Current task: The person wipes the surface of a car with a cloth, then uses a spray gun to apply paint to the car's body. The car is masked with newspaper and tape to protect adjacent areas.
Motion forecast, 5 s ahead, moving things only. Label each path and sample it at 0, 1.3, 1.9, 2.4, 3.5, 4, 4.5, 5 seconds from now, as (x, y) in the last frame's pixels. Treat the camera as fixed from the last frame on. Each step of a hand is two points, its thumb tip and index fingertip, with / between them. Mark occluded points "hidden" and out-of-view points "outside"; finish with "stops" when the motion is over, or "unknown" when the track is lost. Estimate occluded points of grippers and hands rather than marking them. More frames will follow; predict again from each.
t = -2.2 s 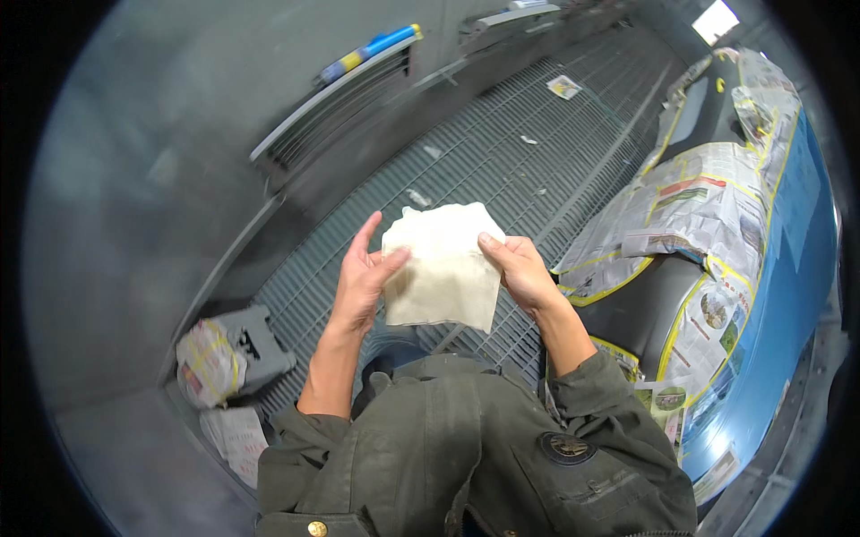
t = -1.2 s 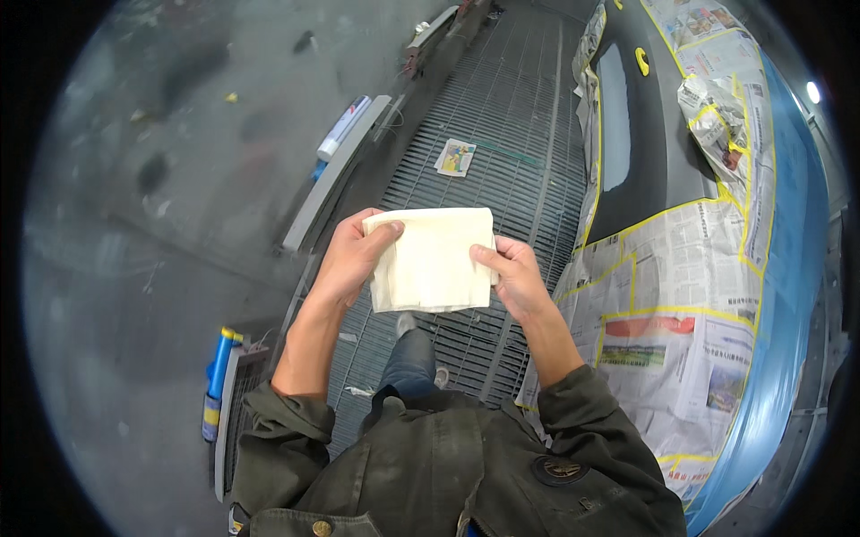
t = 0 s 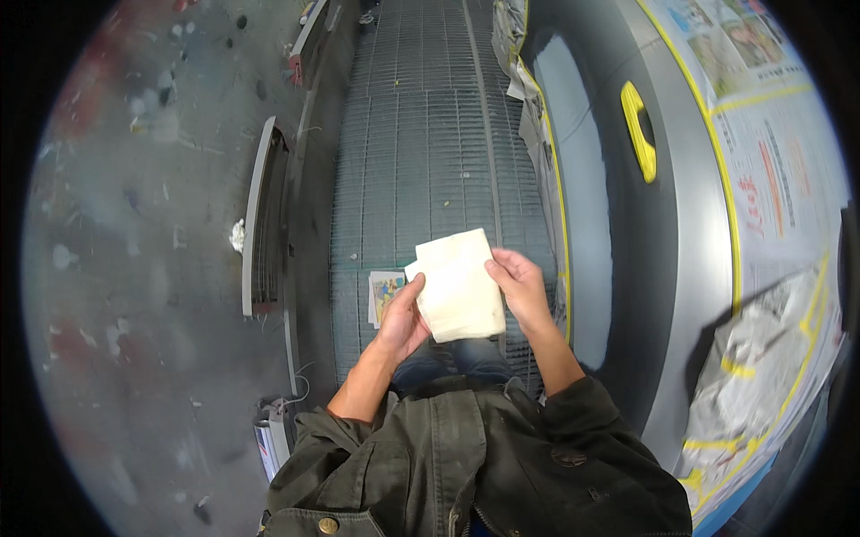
cream wiping cloth: (458, 285) outside outside outside outside outside outside outside
left hand: (420, 275)/(444, 270) outside outside outside outside outside outside outside
right hand: (489, 260)/(488, 252) outside outside outside outside outside outside outside

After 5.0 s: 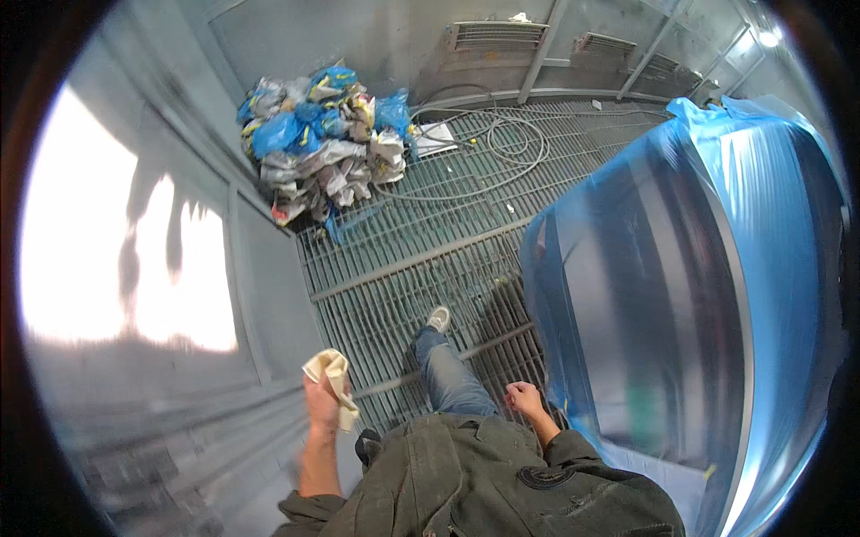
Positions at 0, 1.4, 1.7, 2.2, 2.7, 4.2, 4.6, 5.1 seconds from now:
cream wiping cloth: (332, 383) (434, 108) (429, 114) (419, 120) (431, 123) (423, 28) (435, 99) (465, 276)
grey air hose: (494, 145) (494, 145) (512, 125) (508, 134) (512, 139) (404, 86) (372, 272) (375, 497)
left hand: (329, 362)/(336, 361) (435, 102)/(433, 100) (432, 109)/(429, 104) (423, 116)/(419, 116) (434, 124)/(431, 123) (446, 24)/(447, 34) (457, 99)/(454, 106) (489, 291)/(475, 299)
right hand: (509, 387)/(505, 390) (475, 142)/(475, 144) (477, 128)/(477, 131) (477, 125)/(475, 130) (476, 126)/(477, 130) (415, 261)/(417, 259) (389, 465)/(398, 460) outside

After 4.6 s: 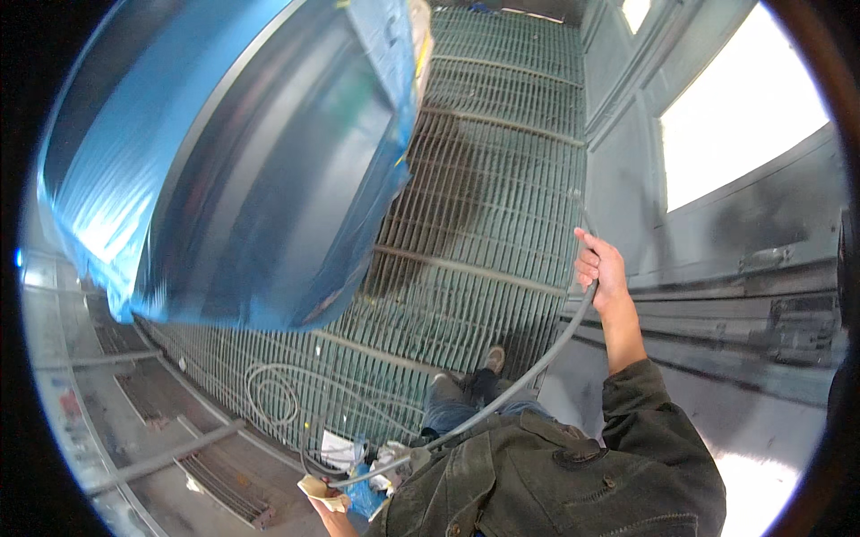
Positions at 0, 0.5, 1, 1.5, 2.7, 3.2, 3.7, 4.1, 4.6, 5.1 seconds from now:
cream wiping cloth: (324, 493) (405, 339) (476, 74) (532, 4) outside outside outside outside outside outside
grey air hose: (490, 407) (608, 166) (576, 29) outside outside outside outside outside outside outside
left hand: (305, 479)/(311, 475) (394, 312)/(411, 314) (481, 66)/(490, 73) outside/(516, 3) outside outside outside outside outside outside
right hand: (588, 235)/(577, 233) (627, 26)/(615, 26) outside outside outside outside outside outside outside outside

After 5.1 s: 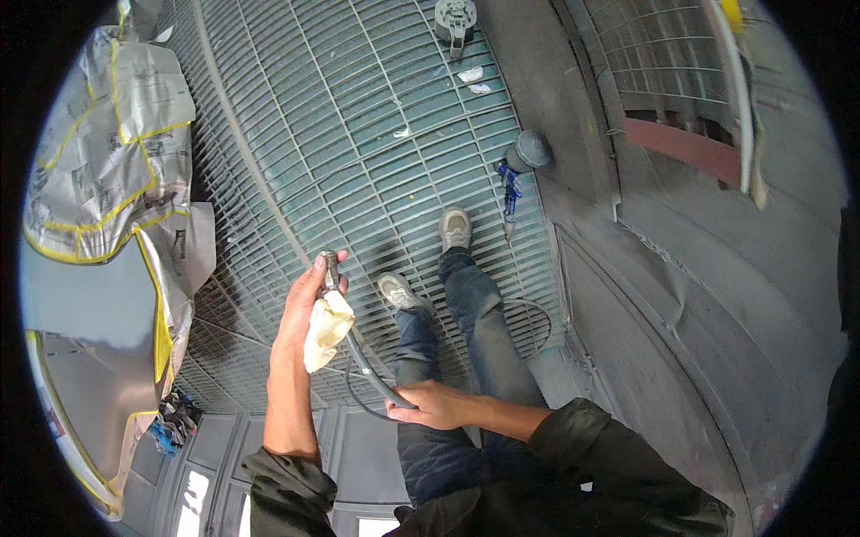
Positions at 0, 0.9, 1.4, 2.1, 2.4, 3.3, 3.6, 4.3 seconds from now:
cream wiping cloth: (327, 329) (376, 367) outside hidden hidden outside outside outside
grey air hose: (374, 379) (285, 308) (247, 520) outside hidden outside outside outside
blue spray gun with grey cup: (513, 175) (505, 181) (362, 405) hidden hidden hidden hidden outside
left hand: (315, 253)/(346, 259) (383, 352)/(369, 339) (349, 519)/(336, 501) unknown
right hand: (392, 416)/(393, 408) (501, 200)/(504, 199) (389, 416)/(405, 394) unknown

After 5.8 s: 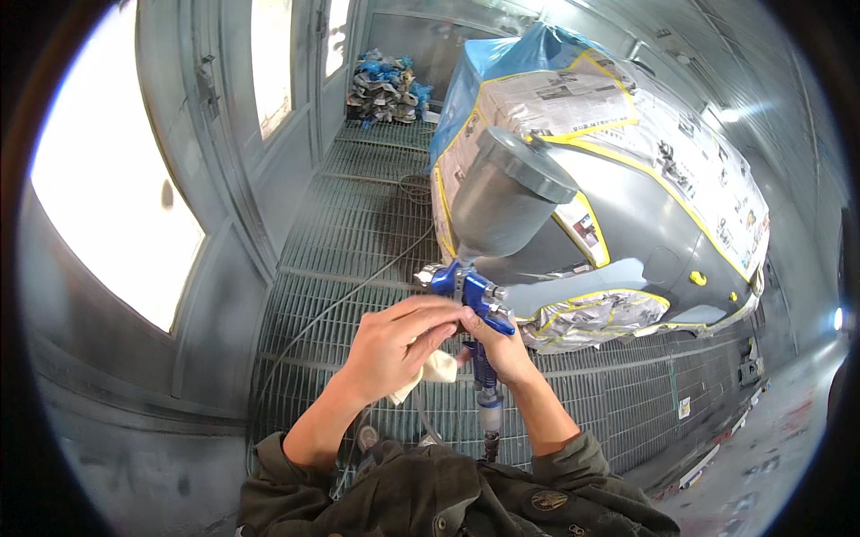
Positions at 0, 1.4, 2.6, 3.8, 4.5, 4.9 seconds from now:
cream wiping cloth: (427, 372) (417, 364) (445, 413) (382, 373) (405, 420) (361, 412)
grey air hose: (316, 322) (446, 414) (279, 334) (290, 348) (259, 357) (259, 352)
blue spray gun with grey cup: (469, 279) (452, 297) (445, 266) (361, 276) (387, 262) (400, 275)
left hand: (452, 329)/(460, 310) (444, 323)/(444, 305) (467, 377)/(469, 371) (375, 314)/(361, 334) (427, 375)/(427, 363) (373, 354)/(373, 350)
right hand: (463, 309)/(453, 320) (440, 325)/(427, 326) (434, 292)/(424, 303) (365, 317)/(384, 269) (371, 292)/(378, 310) (401, 298)/(380, 289)

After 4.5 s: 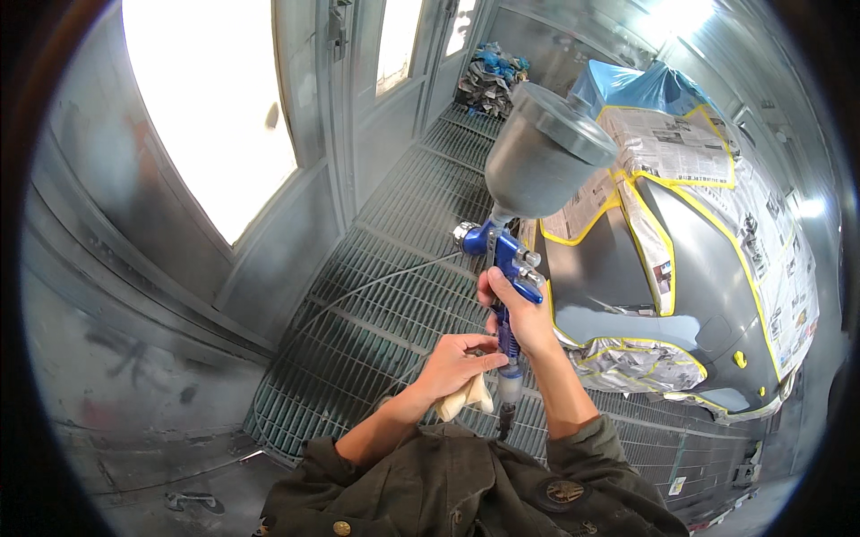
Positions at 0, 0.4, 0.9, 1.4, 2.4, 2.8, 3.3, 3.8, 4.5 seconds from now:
cream wiping cloth: (464, 397) (432, 375) (403, 334) (413, 294) (428, 387) (437, 384) (431, 385) (445, 395) (438, 366)
grey air hose: (352, 291) (353, 287) (437, 384) (433, 386) (311, 301) (308, 295) (315, 293) (328, 284) (353, 284)
blue spray gun with grey cup: (505, 242) (520, 257) (510, 258) (477, 258) (451, 229) (469, 228) (462, 235) (491, 245) (495, 236)
left hand: (503, 360)/(503, 350) (465, 323)/(464, 320) (433, 269)/(427, 267) (439, 234)/(419, 251) (459, 341)/(466, 338) (469, 340)/(478, 336) (463, 342)/(471, 343) (477, 354)/(485, 352) (474, 316)/(457, 315)
right hand: (489, 264)/(487, 283) (517, 278)/(493, 264) (509, 275)/(482, 269) (468, 274)/(453, 271) (437, 250)/(435, 266) (448, 254)/(440, 239) (442, 262)/(446, 274) (470, 269)/(460, 257) (471, 266)/(472, 269)

